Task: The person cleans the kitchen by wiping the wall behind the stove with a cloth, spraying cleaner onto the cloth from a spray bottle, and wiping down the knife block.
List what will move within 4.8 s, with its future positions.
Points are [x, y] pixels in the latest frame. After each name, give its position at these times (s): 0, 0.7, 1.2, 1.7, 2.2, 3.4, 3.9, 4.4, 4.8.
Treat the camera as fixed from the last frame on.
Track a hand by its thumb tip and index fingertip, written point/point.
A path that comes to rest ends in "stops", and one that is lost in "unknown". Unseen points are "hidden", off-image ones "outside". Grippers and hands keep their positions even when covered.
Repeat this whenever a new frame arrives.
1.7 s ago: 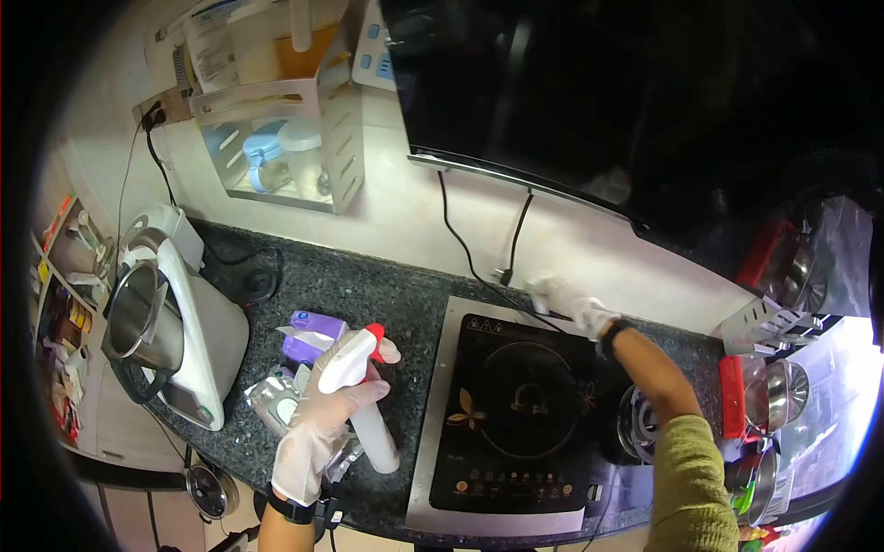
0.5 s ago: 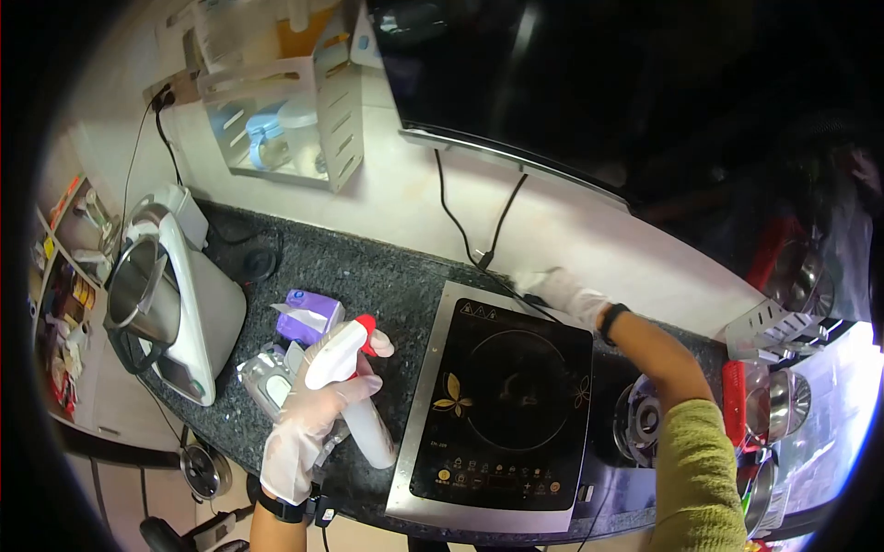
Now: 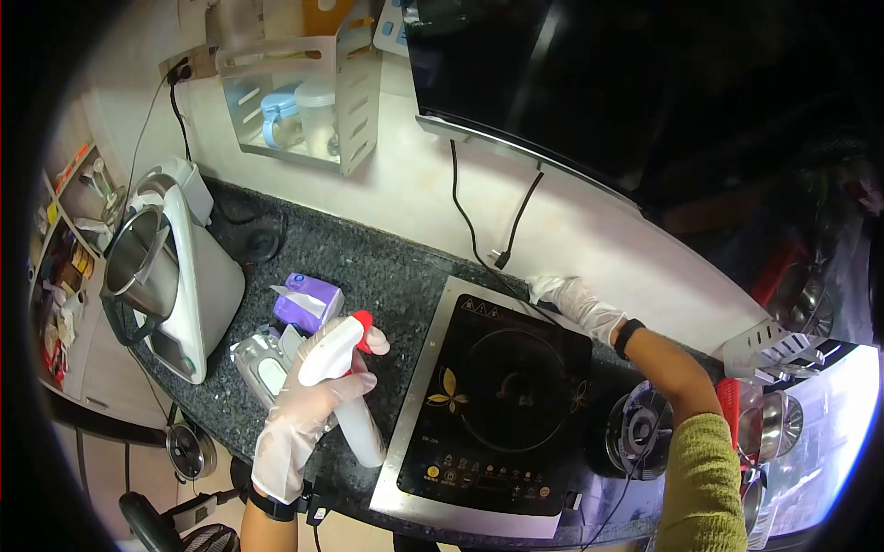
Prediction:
white spray bottle with red nozzle: [347, 393] [358, 389] [368, 392] [414, 390] [406, 422] [705, 395] [674, 335] [685, 365] [687, 385]
white wiping cloth: [541, 288] [541, 287] [573, 274] [570, 226] [641, 259] [692, 290] [688, 291] [651, 254] [717, 309]
left hand: [371, 389]/[374, 333] [377, 384]/[382, 324] [384, 388]/[390, 334] [421, 386]/[423, 326] [406, 412]/[398, 341] [725, 376]/[717, 326] [693, 307]/[694, 281] [696, 347]/[697, 308] [695, 372]/[699, 328]
right hand: [540, 290]/[533, 288] [542, 292]/[535, 285] [572, 254]/[580, 259] [585, 234]/[583, 227] [663, 262]/[667, 258] [702, 274]/[703, 276] [694, 281]/[696, 278] [657, 276]/[659, 260] [713, 292]/[718, 282]

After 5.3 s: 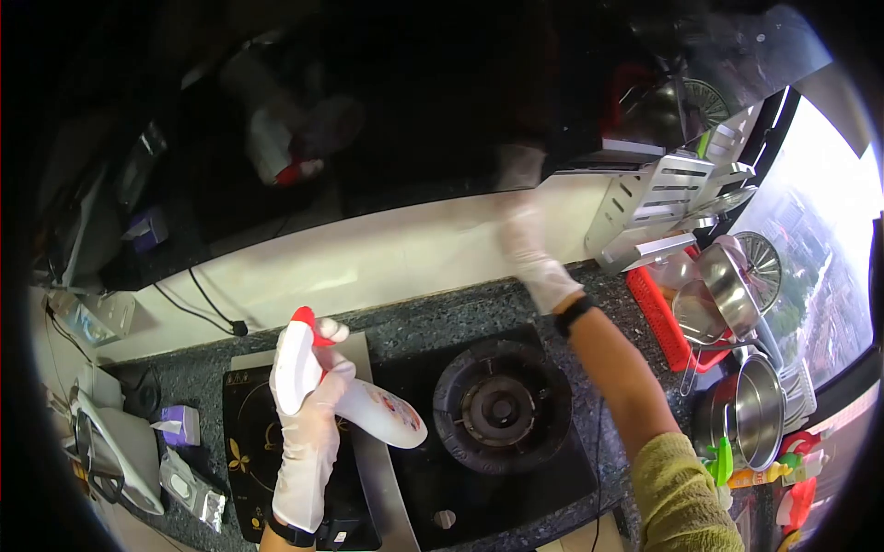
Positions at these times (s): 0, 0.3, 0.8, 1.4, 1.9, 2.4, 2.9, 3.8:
white spray bottle with red nozzle: [345, 395] [369, 399] [377, 404] [474, 399] [573, 345] [590, 317] [526, 359] [434, 422]
white wiping cloth: [508, 214] [593, 185] [588, 191] [575, 193] [527, 197] [575, 191] [491, 271] [523, 256]
left hand: [348, 373]/[319, 317] [364, 373]/[337, 315] [364, 373]/[333, 304] [451, 358]/[429, 286] [571, 327]/[566, 271] [580, 310]/[589, 260] [520, 355]/[520, 294] [420, 420]/[405, 370]
right hand: [490, 208]/[489, 200] [576, 175]/[584, 170] [576, 194]/[588, 187] [566, 184]/[590, 178] [526, 192]/[535, 189] [572, 176]/[589, 172] [485, 272]/[489, 274] [525, 239]/[524, 239]

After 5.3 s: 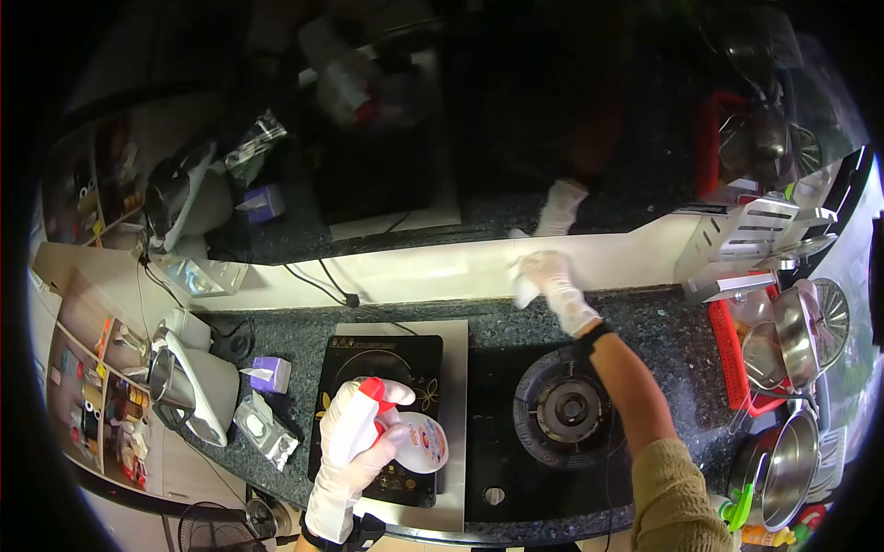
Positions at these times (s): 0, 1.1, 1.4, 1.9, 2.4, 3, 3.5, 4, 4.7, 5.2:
white spray bottle with red nozzle: [395, 433] [472, 442] [541, 472] outside outside [682, 482] [682, 472] [647, 490] [634, 484] [647, 475]
white wiping cloth: [524, 280] [662, 279] [675, 287] [698, 375] [683, 415] [666, 390] [691, 372] [737, 215] [700, 237] [691, 255]
left hand: [404, 434]/[393, 394] [471, 439]/[450, 399] [535, 472]/[527, 424] outside/[529, 508] outside/[514, 524] [696, 461]/[704, 433] [698, 449]/[702, 420] [665, 472]/[668, 445] [650, 468]/[653, 438] [663, 458]/[662, 427]
right hand: [518, 265]/[517, 265] [660, 262]/[658, 263] [689, 281]/[679, 269] [709, 381]/[700, 369] [707, 406]/[687, 396] [665, 390]/[669, 385] [704, 359]/[696, 355] [735, 226]/[733, 204] [704, 245]/[702, 240] [684, 258]/[687, 249]

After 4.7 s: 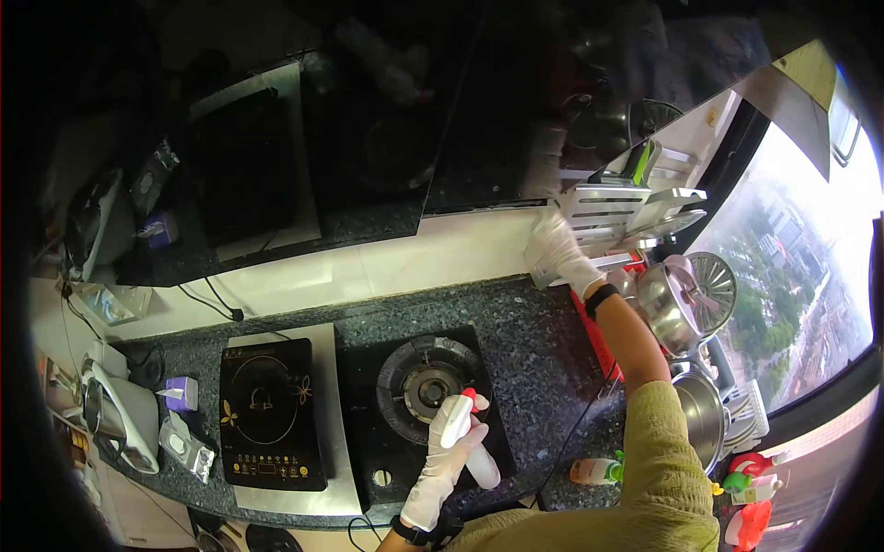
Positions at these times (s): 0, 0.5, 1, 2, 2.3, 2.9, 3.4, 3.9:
white spray bottle with red nozzle: [472, 446] [480, 437] [494, 431] [501, 451] [500, 450] [497, 454] [490, 455] [467, 476]
white wiping cloth: [540, 228] [535, 245] [495, 335] [515, 376] [516, 374] [512, 381] [521, 363] [565, 206]
left hand: [486, 431]/[479, 404] [493, 421]/[484, 393] [506, 407]/[499, 377] [519, 427]/[518, 403] [521, 424]/[519, 402] [519, 425]/[518, 401] [505, 435]/[505, 413] [484, 459]/[479, 433]
right hand: [544, 235]/[542, 230] [527, 249]/[530, 240] [521, 325]/[504, 321] [528, 371]/[517, 366] [537, 368]/[517, 359] [532, 375]/[512, 368] [528, 364]/[517, 354] [558, 216]/[555, 202]

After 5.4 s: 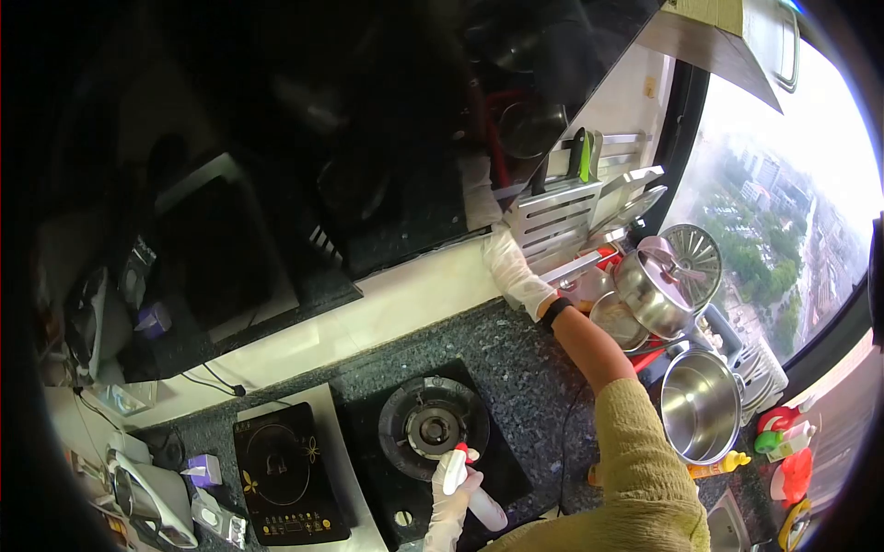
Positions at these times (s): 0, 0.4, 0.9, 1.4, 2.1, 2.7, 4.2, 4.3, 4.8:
white spray bottle with red nozzle: [472, 493] [474, 490] [472, 492] [468, 492] [455, 490] [457, 490] [471, 495] [475, 492] [498, 490]
white wiping cloth: [495, 237] [491, 245] [500, 244] [496, 266] [500, 245] [498, 263] [501, 297] [499, 304] [523, 280]
left hand: [481, 479]/[470, 454] [482, 475]/[473, 451] [482, 475]/[471, 451] [478, 474]/[469, 451] [467, 477]/[452, 452] [466, 476]/[453, 454] [482, 482]/[471, 456] [484, 481]/[474, 456] [509, 476]/[504, 453]
right hand: [495, 256]/[495, 243] [497, 265]/[495, 254] [507, 253]/[504, 241] [500, 265]/[497, 261] [495, 254]/[494, 243] [496, 274]/[495, 264] [511, 300]/[512, 292] [505, 306]/[509, 298] [538, 286]/[535, 283]

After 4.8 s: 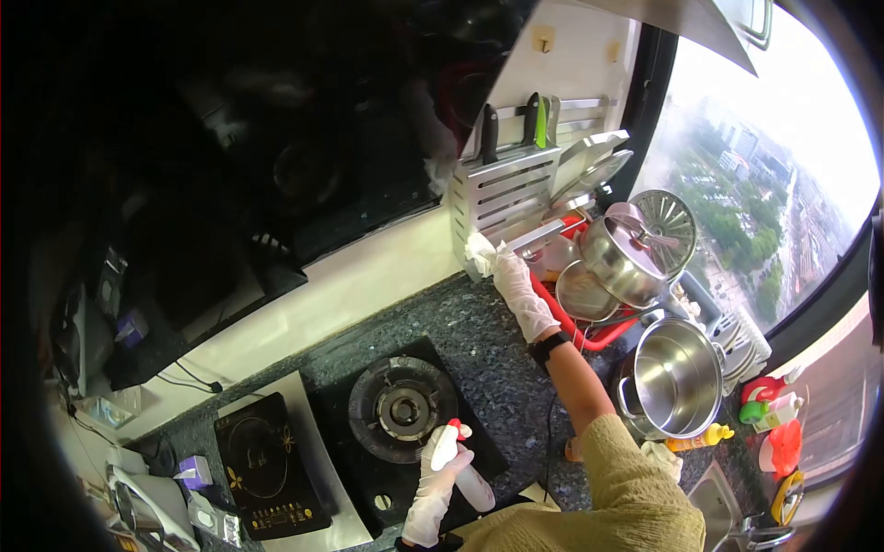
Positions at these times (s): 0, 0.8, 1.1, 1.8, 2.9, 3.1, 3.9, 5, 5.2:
white spray bottle with red nozzle: [461, 472] [483, 438] [495, 411] [493, 381] [514, 410] [511, 413] [524, 409] [523, 350] [524, 353]
white wiping cloth: [481, 253] [497, 243] [535, 226] [476, 304] [572, 503] [572, 508] [589, 487] [535, 309] [535, 306]
orange spray bottle with green trigger: [575, 450] [575, 450] [575, 450] [575, 450] [572, 486] [582, 480] [622, 475] stops
left hand: [472, 457]/[464, 433] [491, 424]/[484, 399] [505, 401]/[499, 374] [494, 360]/[477, 330] [518, 390]/[501, 354] [515, 395]/[499, 359] [532, 392]/[523, 354] [530, 328]/[520, 305] [532, 332]/[526, 310]
right hand: [497, 258]/[494, 255] [498, 247]/[501, 244] [540, 225]/[539, 219] [477, 324]/[466, 315] [558, 494]/[556, 490] [570, 498]/[567, 494] [582, 479]/[577, 474] [539, 314]/[521, 300] [539, 301]/[533, 287]

